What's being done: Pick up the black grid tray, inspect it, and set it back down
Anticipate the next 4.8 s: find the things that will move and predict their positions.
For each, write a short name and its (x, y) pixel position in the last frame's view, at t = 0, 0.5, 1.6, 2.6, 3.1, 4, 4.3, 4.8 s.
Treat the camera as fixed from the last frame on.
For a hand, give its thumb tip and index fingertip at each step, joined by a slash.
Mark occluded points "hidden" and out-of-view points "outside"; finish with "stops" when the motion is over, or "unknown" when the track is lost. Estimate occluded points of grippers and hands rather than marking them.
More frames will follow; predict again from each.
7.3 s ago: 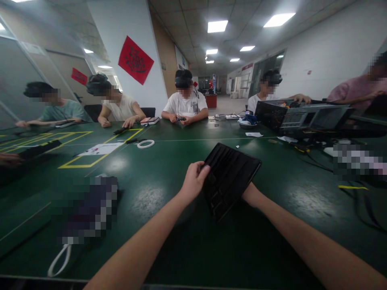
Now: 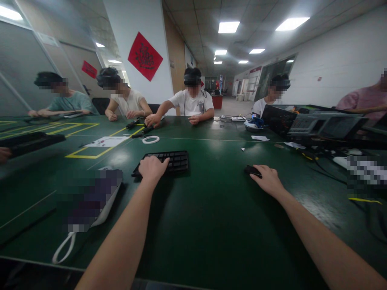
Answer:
black grid tray: (162, 164) (163, 164) (237, 183) (240, 179) (240, 178) (239, 181) stops
left hand: (168, 159)/(156, 164) (171, 165)/(158, 167) (220, 183)/(214, 177) (218, 176)/(216, 170) (216, 176)/(222, 172) (218, 177)/(215, 180) (218, 178)/(217, 177) (214, 181)/(215, 182)
right hand: (252, 173)/(253, 166) (252, 173)/(253, 166) (232, 186)/(225, 184) (234, 182)/(227, 172) (235, 182)/(228, 173) (233, 184)/(227, 176) stops

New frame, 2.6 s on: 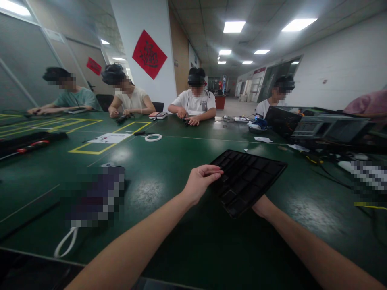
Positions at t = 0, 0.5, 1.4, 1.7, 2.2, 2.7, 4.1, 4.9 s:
black grid tray: (245, 180) (245, 179) (243, 181) (244, 180) (243, 182) (239, 181) (165, 152) (154, 159)
left hand: (222, 175)/(220, 169) (219, 176)/(226, 172) (221, 177)/(219, 180) (221, 178)/(221, 177) (217, 181)/(218, 181) (203, 165)/(202, 167) (171, 157)/(156, 161) (196, 171)/(192, 175)
right hand: (238, 182)/(230, 172) (238, 182)/(231, 173) (236, 184)/(230, 176) (237, 183)/(229, 175) (235, 186)/(229, 178) (236, 187)/(230, 178) (280, 168)/(285, 165) (279, 173)/(287, 171)

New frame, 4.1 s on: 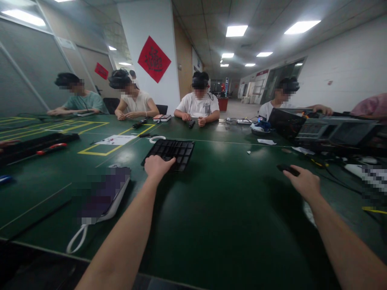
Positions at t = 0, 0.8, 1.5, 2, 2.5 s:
black grid tray: (170, 154) (159, 161) stops
left hand: (175, 159)/(160, 162) (199, 173)/(196, 177) (202, 174)/(198, 164) (200, 171)/(195, 178) (166, 157)/(155, 161)
right hand: (284, 171)/(289, 168) (283, 176)/(291, 175) (285, 169)/(302, 168) (283, 174)/(296, 170) (282, 176)/(294, 172)

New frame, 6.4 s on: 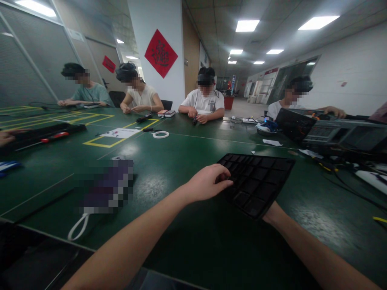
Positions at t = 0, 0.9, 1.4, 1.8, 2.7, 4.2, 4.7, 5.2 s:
black grid tray: (254, 182) (251, 187) (252, 187) (250, 189) (168, 158) stops
black computer mouse: hidden hidden hidden hidden (257, 178) (306, 181) stops
left hand: (231, 183)/(232, 181) (221, 186)/(224, 181) (226, 176)/(223, 174) (234, 193)/(230, 174) (176, 158)/(164, 159) (226, 184)/(224, 170) (191, 152)/(190, 150) (205, 178)/(206, 181)
right hand: (245, 184)/(235, 180) (242, 187)/(233, 181) (245, 186)/(233, 180) (245, 189)/(236, 181) (254, 181)/(258, 171) (304, 175)/(323, 177) stops

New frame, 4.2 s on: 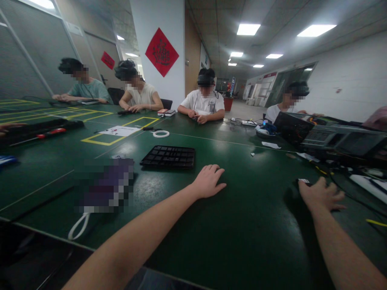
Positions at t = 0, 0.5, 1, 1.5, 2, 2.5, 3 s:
left hand: (227, 185)/(225, 171) (193, 152)/(192, 150) (206, 178)/(207, 181) (167, 151)/(169, 149) (167, 156)/(168, 156) (170, 160)/(170, 162) (173, 170)/(171, 162)
right hand: (302, 177)/(320, 180) (303, 177)/(322, 179) (303, 177)/(320, 179) (302, 177)/(318, 179) (301, 179)/(316, 181) (302, 178)/(318, 181) (300, 186)/(310, 183)

